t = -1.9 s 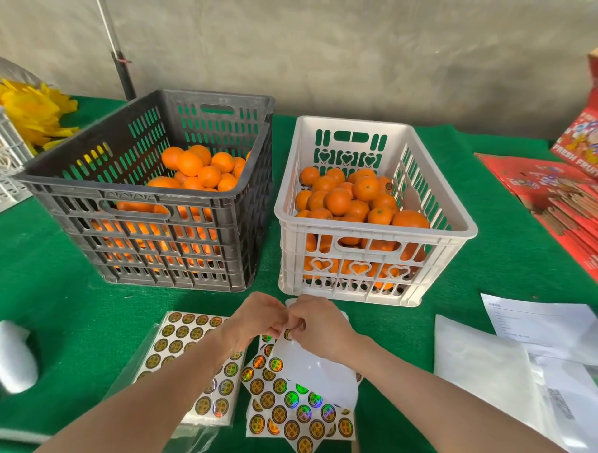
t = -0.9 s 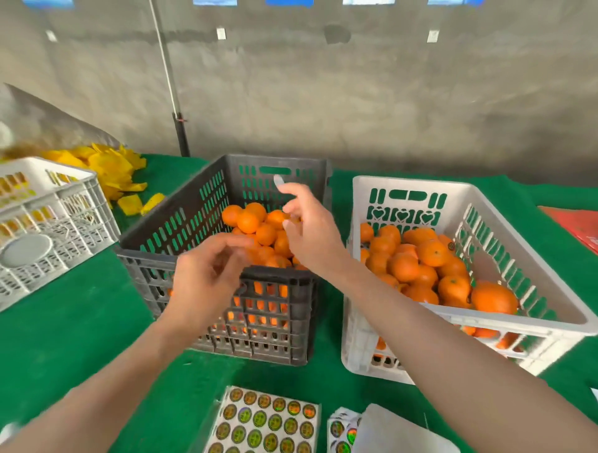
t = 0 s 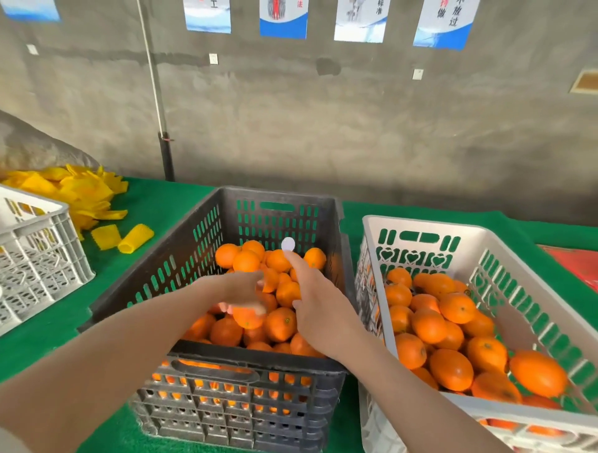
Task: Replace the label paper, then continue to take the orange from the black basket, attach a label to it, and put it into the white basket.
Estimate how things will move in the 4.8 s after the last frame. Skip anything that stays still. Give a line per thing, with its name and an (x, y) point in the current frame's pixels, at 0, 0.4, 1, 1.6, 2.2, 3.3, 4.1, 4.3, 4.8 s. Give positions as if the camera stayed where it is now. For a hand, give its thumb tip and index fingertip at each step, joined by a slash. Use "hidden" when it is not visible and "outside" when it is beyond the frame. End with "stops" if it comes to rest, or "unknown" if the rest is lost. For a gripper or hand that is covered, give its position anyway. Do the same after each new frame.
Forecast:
orange: (249, 313) (289, 267) (379, 296) (429, 326) (443, 337) (513, 332) stops
round holographic label: (288, 245) (346, 216) (427, 304) (462, 337) (476, 347) hidden (519, 331) stops
left hand: (264, 311)/(263, 289) (286, 234)/(302, 257) (397, 288)/(393, 280) (461, 318)/(473, 315) (472, 325)/(471, 323) (435, 337)/(433, 343) outside outside outside
right hand: (294, 296)/(284, 241) (286, 297)/(336, 221) (466, 323)/(426, 302) (485, 341)/(493, 358) (455, 384)/(486, 312) (504, 323)/(499, 329) outside outside outside

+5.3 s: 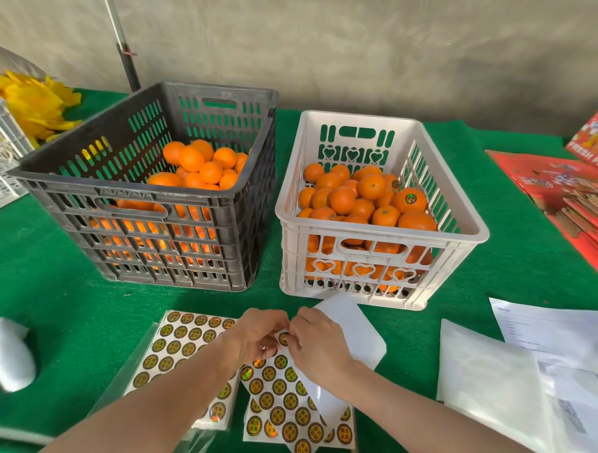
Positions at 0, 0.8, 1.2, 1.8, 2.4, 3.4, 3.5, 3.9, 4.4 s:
white label backing sheet: (348, 350) (300, 343) hidden hidden hidden hidden hidden hidden hidden
orange: hidden hidden hidden (218, 196) (168, 120) (239, 135) (237, 138) (297, 128) (342, 171)
round holographic label: (284, 339) (255, 164) (191, 98) (207, 110) (212, 100) (244, 133) (248, 137) (307, 121) hidden
left hand: (287, 330)/(284, 332) (269, 275)/(276, 266) (132, 151)/(143, 146) (214, 205)/(231, 185) (157, 110)/(181, 117) (235, 132)/(251, 116) (236, 135)/(250, 120) (261, 141)/(257, 143) (261, 171)/(256, 173)
right hand: (285, 356)/(291, 347) (254, 189)/(253, 168) (204, 140)/(188, 90) (220, 151)/(205, 98) (211, 100)/(210, 105) (250, 124)/(268, 118) (246, 125)/(284, 104) (282, 144)/(299, 105) (341, 181)/(359, 156)

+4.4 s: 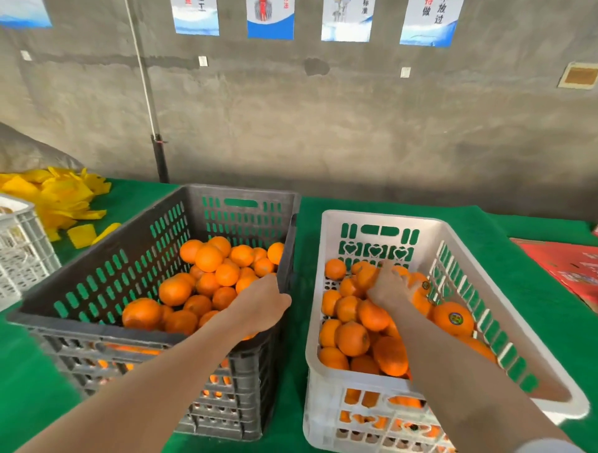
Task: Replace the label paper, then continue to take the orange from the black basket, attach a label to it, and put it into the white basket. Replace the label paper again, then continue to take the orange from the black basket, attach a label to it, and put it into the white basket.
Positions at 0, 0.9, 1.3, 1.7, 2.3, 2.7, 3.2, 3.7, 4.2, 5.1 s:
left hand: (286, 293)/(281, 299) outside outside outside outside outside outside outside outside outside
right hand: (370, 290)/(386, 261) outside outside outside outside outside outside outside outside outside

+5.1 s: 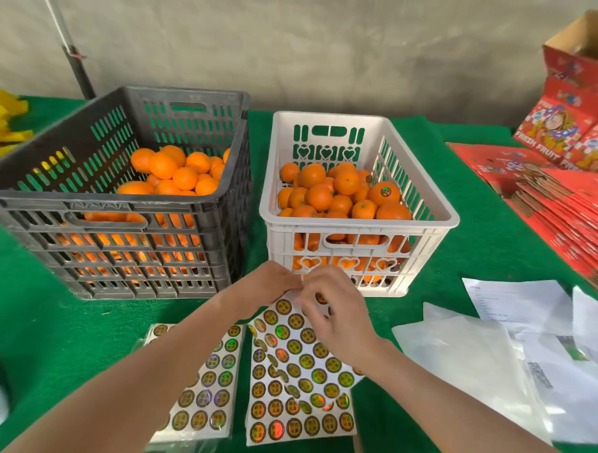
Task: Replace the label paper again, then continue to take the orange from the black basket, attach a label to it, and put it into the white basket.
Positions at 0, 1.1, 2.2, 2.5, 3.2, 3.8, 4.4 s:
sheet of holographic labels: (304, 353) (285, 341) hidden hidden hidden hidden hidden
orange: hidden hidden (146, 186) (148, 115) (159, 115) (180, 123) (192, 139)
round holographic label: hidden hidden (172, 129) (179, 104) (191, 88) (206, 127) (206, 143)
left hand: (302, 287)/(297, 294) (179, 176)/(185, 170) (152, 173)/(154, 168) (154, 133)/(145, 93) (142, 100)/(171, 110) (167, 100)/(196, 100) (184, 114)/(212, 118)
right hand: (299, 289)/(302, 293) (204, 176)/(198, 164) (184, 162)/(169, 116) (180, 123)/(174, 100) (189, 102)/(190, 95) (207, 123)/(203, 127) (204, 135)/(207, 139)

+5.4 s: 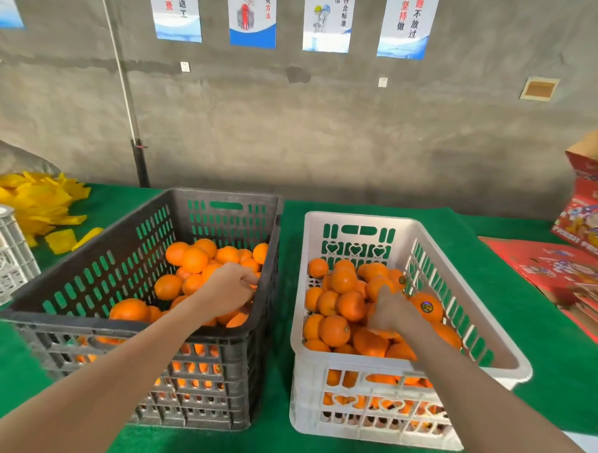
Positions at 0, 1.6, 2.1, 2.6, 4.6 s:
left hand: (245, 286)/(256, 294) (194, 276)/(203, 248) (190, 279)/(200, 253) (203, 254)/(194, 241) (174, 290)/(187, 273)
right hand: (371, 324)/(380, 293) (213, 282)/(221, 262) (219, 277)/(232, 271) (233, 270)/(233, 239) (209, 253)/(205, 236)

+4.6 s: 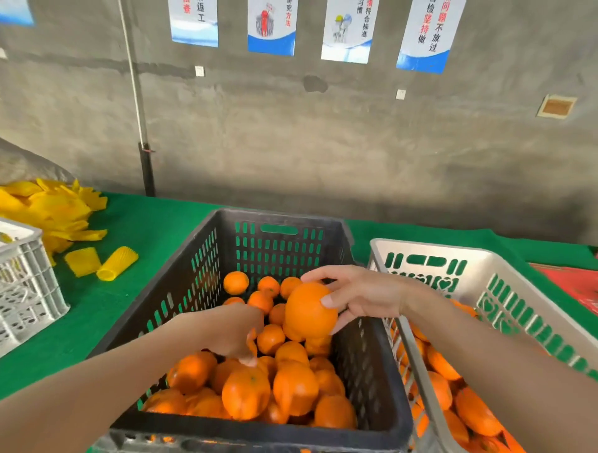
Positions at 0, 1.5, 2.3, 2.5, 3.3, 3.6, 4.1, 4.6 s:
orange: (250, 343) outside outside outside outside outside outside (532, 405)
orange: (311, 309) (578, 433) stops
left hand: (263, 352)/(269, 325) outside outside outside outside outside outside (459, 416)/(472, 409)
right hand: (317, 309)/(298, 282) outside outside outside outside outside outside (526, 435)/(528, 404)

